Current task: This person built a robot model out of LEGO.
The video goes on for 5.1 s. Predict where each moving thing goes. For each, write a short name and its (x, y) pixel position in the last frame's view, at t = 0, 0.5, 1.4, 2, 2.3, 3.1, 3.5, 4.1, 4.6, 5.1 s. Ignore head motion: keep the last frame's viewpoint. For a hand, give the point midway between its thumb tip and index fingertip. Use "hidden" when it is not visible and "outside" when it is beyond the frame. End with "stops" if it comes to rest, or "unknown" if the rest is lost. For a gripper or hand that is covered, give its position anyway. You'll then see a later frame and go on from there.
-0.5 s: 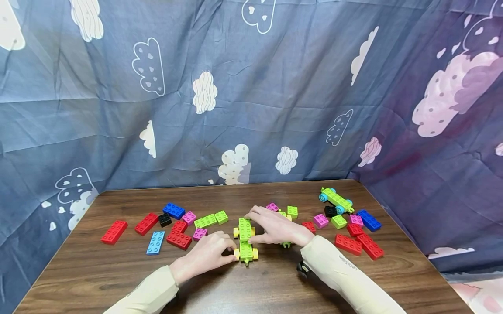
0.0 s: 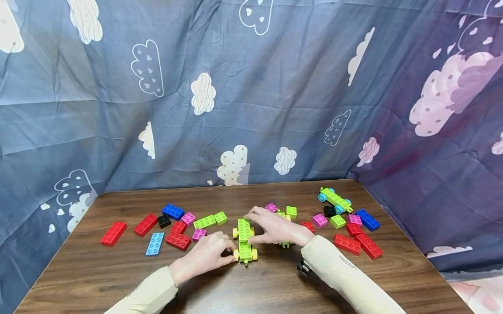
small red square brick: (178, 228) (178, 228) (178, 228) hidden hidden (178, 227) (179, 227) (180, 226) (176, 219) (185, 214)
left hand: (243, 256) (243, 256) (240, 247) (205, 221) (193, 220) (188, 228) (187, 229) (188, 229) (185, 221) (194, 214)

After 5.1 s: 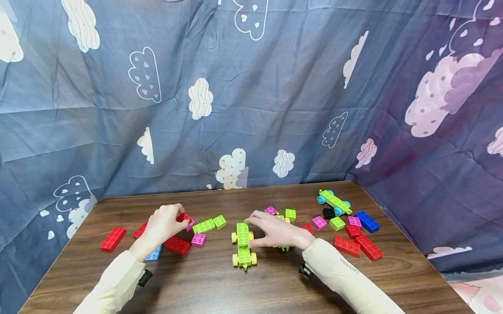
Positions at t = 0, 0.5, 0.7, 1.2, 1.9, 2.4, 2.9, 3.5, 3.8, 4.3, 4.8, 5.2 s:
small red square brick: (183, 218) (192, 218) (197, 218) (206, 221) (229, 220) (238, 222) (240, 222) stops
left hand: (193, 218) (203, 217) (208, 219) (218, 222) (241, 221) (250, 222) stops
right hand: (254, 234) (254, 234) (255, 234) (260, 240) (260, 244) stops

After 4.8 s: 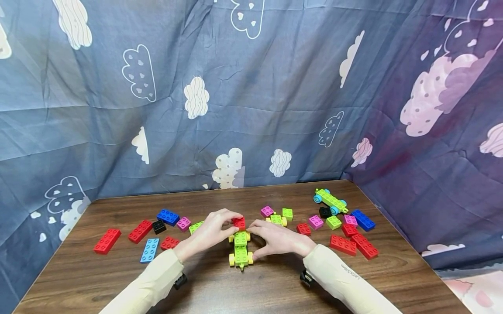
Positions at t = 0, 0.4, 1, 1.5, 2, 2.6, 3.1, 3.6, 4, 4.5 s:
right hand: (256, 244) (256, 244) (256, 239) (252, 235) (251, 235) (252, 235) (251, 235) (251, 236) (252, 235) (253, 229)

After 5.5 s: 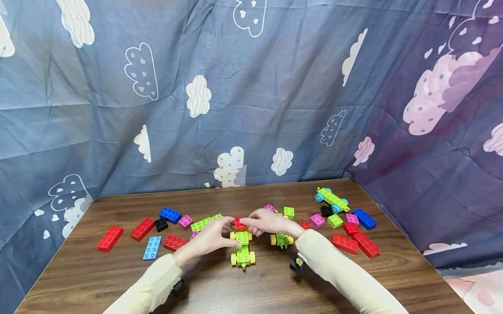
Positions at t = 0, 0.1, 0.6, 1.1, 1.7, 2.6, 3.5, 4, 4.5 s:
right hand: (253, 227) (253, 227) (251, 222) (248, 223) (248, 223) (248, 223) (247, 224) (254, 222) (268, 218)

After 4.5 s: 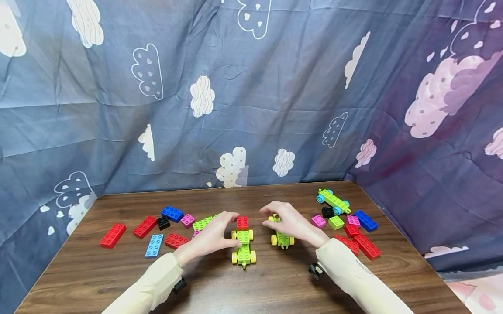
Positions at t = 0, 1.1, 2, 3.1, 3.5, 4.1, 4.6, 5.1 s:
lime green car base with yellow wheels and a green brick on top: (244, 245) (244, 239) (244, 224) (240, 212) stops
small red square brick: (243, 223) (245, 218) (245, 204) (244, 194) stops
bare lime green car base with yellow wheels: (281, 232) (281, 234) (283, 240) (279, 248) (274, 251) (270, 253) (269, 252) (264, 253)
left hand: (249, 229) (250, 223) (252, 212) (248, 200) (248, 198) (251, 214) (265, 263) (262, 269)
right hand: (270, 217) (290, 231) (293, 234) (289, 244) (284, 248) (280, 246) (276, 244) (272, 246)

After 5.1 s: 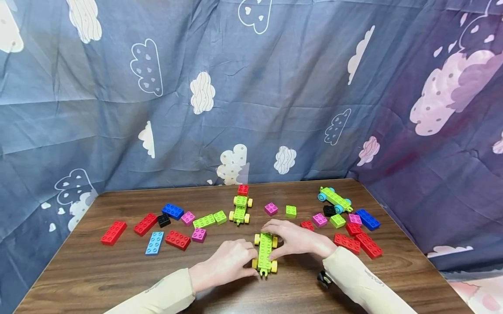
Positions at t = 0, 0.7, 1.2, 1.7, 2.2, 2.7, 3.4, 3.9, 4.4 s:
bare lime green car base with yellow wheels: (265, 252) (261, 250) (262, 250) (259, 253) (256, 256) (254, 256) (254, 252) stops
left hand: (262, 268) (255, 253) (255, 255) (251, 253) (250, 250) (250, 243) (254, 251) stops
right hand: (272, 245) (278, 241) (278, 248) (279, 253) (279, 261) (274, 266) (274, 260) (274, 260) (275, 239)

